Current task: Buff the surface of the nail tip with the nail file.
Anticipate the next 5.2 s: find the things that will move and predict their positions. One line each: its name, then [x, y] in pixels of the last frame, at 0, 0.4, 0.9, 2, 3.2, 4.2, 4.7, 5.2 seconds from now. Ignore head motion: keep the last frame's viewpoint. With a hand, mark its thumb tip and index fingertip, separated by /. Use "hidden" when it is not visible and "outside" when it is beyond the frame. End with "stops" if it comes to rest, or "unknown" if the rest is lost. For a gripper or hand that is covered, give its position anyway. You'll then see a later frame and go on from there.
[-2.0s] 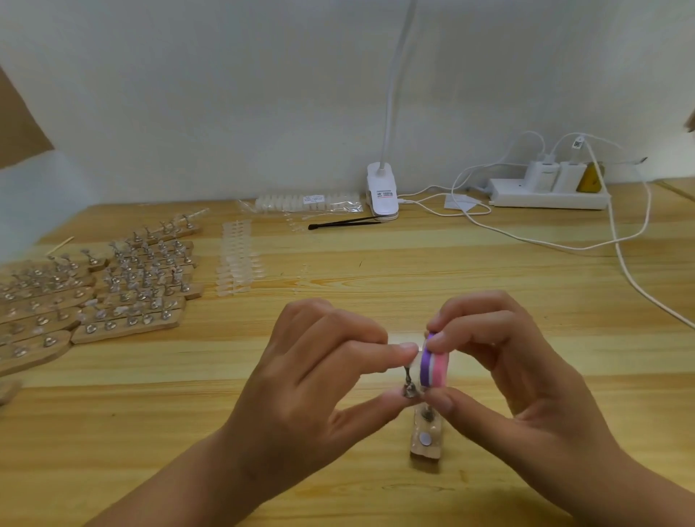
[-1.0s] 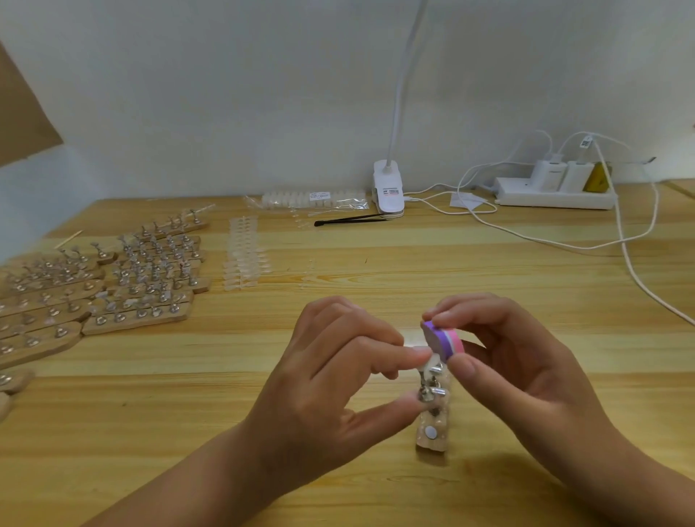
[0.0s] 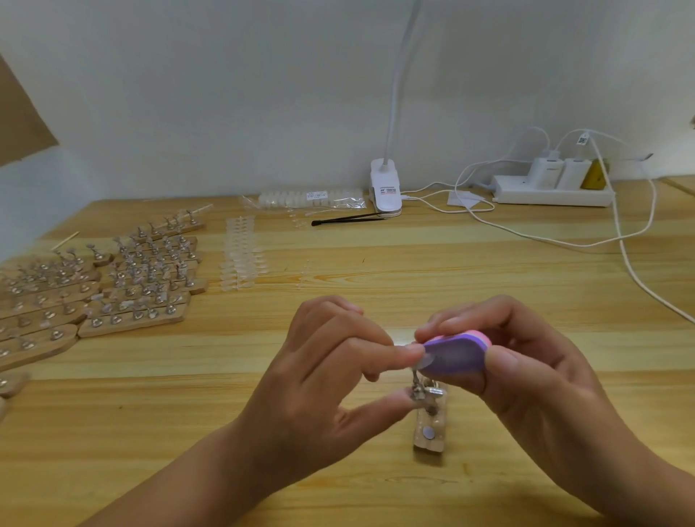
pink and purple nail buffer: [454, 353] [448, 347] [437, 349] [445, 344] [455, 351] [449, 358] [445, 357] [472, 302]
right hand: [483, 341]/[437, 331] [461, 341]/[428, 331] [463, 340]/[416, 332] [468, 353]/[435, 326] [459, 366]/[449, 338] [457, 376]/[451, 344] [450, 374]/[441, 344] [464, 318]/[453, 292]

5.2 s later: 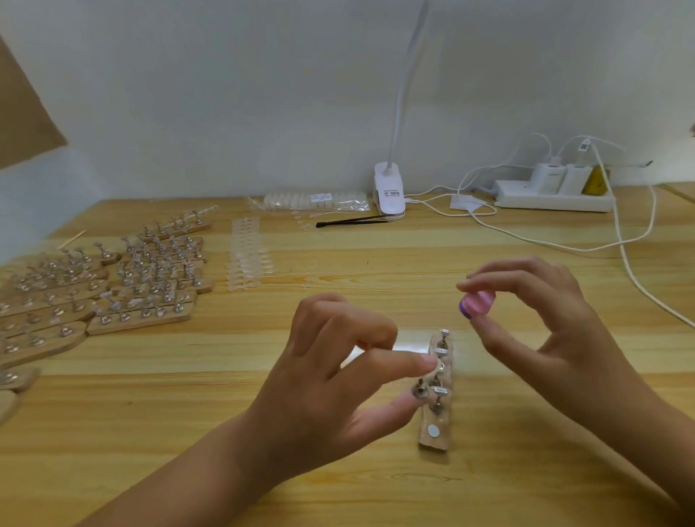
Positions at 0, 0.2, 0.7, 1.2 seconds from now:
pink and purple nail buffer: [477, 303] [484, 317] hidden hidden
metal holder with nail tip: [420, 386] [416, 382] [432, 405] [433, 413]
left hand: [430, 376]/[425, 345] [427, 375]/[424, 348] [441, 397]/[438, 370] [438, 401]/[436, 375]
right hand: [469, 319]/[458, 293] [476, 333]/[460, 311] [435, 395]/[427, 380] [433, 407]/[430, 393]

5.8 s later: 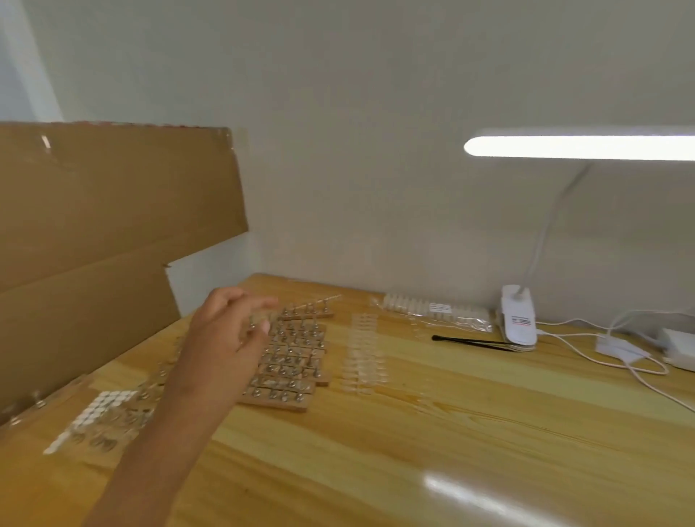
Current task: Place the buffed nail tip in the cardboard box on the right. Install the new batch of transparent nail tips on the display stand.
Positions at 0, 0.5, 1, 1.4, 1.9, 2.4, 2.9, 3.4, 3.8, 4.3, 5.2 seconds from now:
wooden display stand with five holders: [273, 398] hidden hidden hidden [471, 525] outside stops
strip of transparent nail tips: [374, 368] [374, 368] [374, 368] [374, 368] [434, 403] [567, 479] outside outside outside outside outside

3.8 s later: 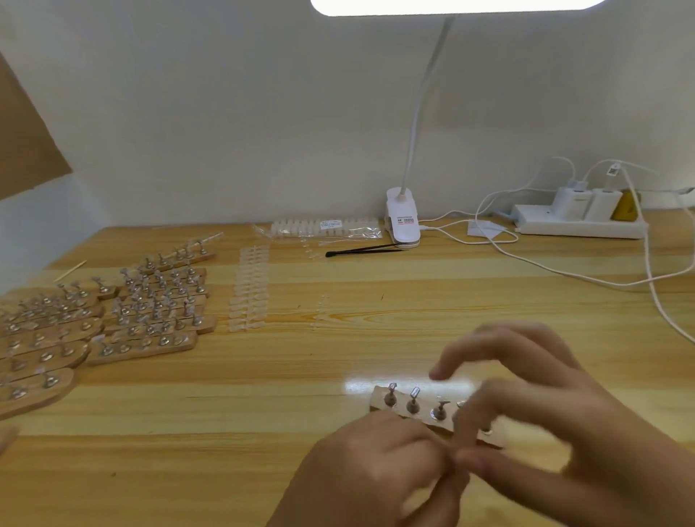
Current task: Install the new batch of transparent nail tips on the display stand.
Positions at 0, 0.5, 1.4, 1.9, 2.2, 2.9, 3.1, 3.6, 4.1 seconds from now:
strip of transparent nail tips: [464, 450] [467, 437] [443, 416] [492, 513] [493, 516] [492, 480] [488, 487] [542, 521] [496, 469]
single transparent nail tip: hidden hidden [496, 378] [493, 404] [493, 408] [492, 413] [491, 415] stops
single transparent nail tip: hidden hidden hidden hidden hidden [473, 431] [488, 416] [534, 373] hidden
left hand: [473, 484]/[468, 492] [474, 479]/[453, 461] [456, 430]/[447, 433] [475, 503]/[473, 466] [475, 504]/[465, 485] [464, 457]/[474, 466] [461, 459]/[470, 481] [490, 479]/[492, 495] [453, 423]/[473, 446]
right hand: [449, 468]/[455, 456] [479, 387]/[472, 377] [502, 398]/[485, 373] [506, 424]/[491, 412] [497, 427]/[493, 418] [484, 440]/[484, 430] [476, 446]/[482, 439] [571, 394]/[526, 397] [502, 409]/[481, 391]

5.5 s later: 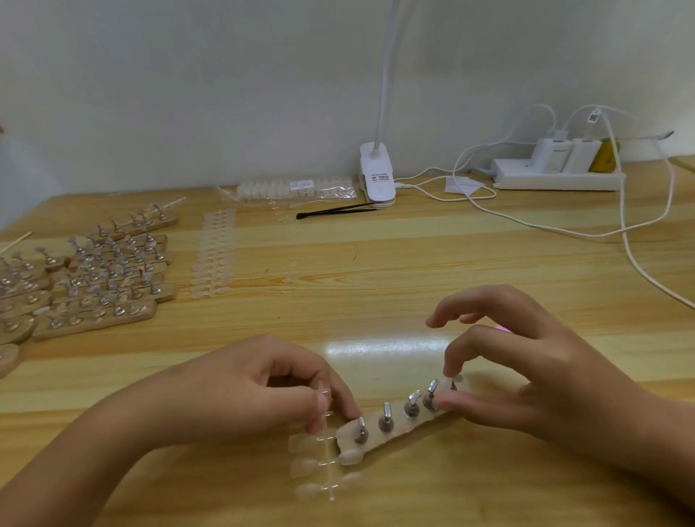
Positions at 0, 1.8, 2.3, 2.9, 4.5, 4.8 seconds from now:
wooden display stand with five holders: [404, 417] [402, 403] stops
strip of transparent nail tips: [326, 446] [399, 526] [403, 518] [434, 405] [424, 505] hidden
left hand: [335, 409]/[324, 438] outside [429, 520]/outside [396, 391]/[413, 402] [412, 459]/[414, 479] unknown
right hand: [436, 393]/[448, 375] [437, 389]/[423, 369] [431, 406]/[427, 389] [442, 383]/[436, 375] [445, 394]/[433, 374] unknown

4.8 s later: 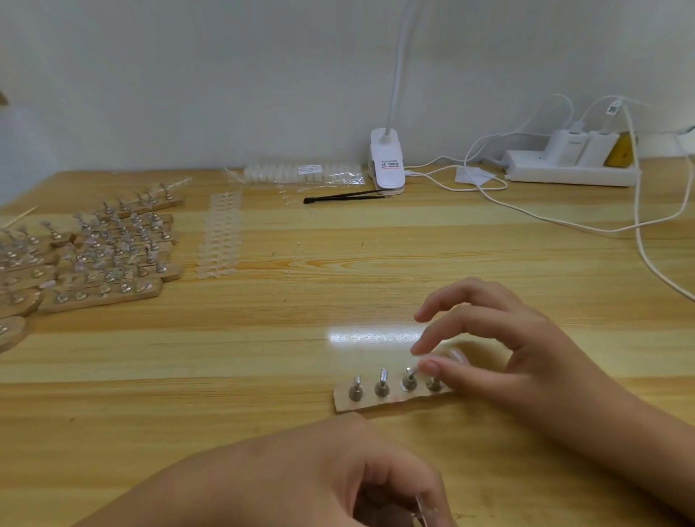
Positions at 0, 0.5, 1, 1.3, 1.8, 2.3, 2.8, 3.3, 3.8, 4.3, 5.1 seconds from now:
strip of transparent nail tips: hidden hidden hidden [422, 367] [407, 376] [413, 389] [450, 406] [384, 386] [401, 389] [397, 379] [280, 256]
single transparent nail tip: hidden hidden hidden hidden hidden hidden hidden [437, 354] [458, 367] [448, 348] [382, 377]

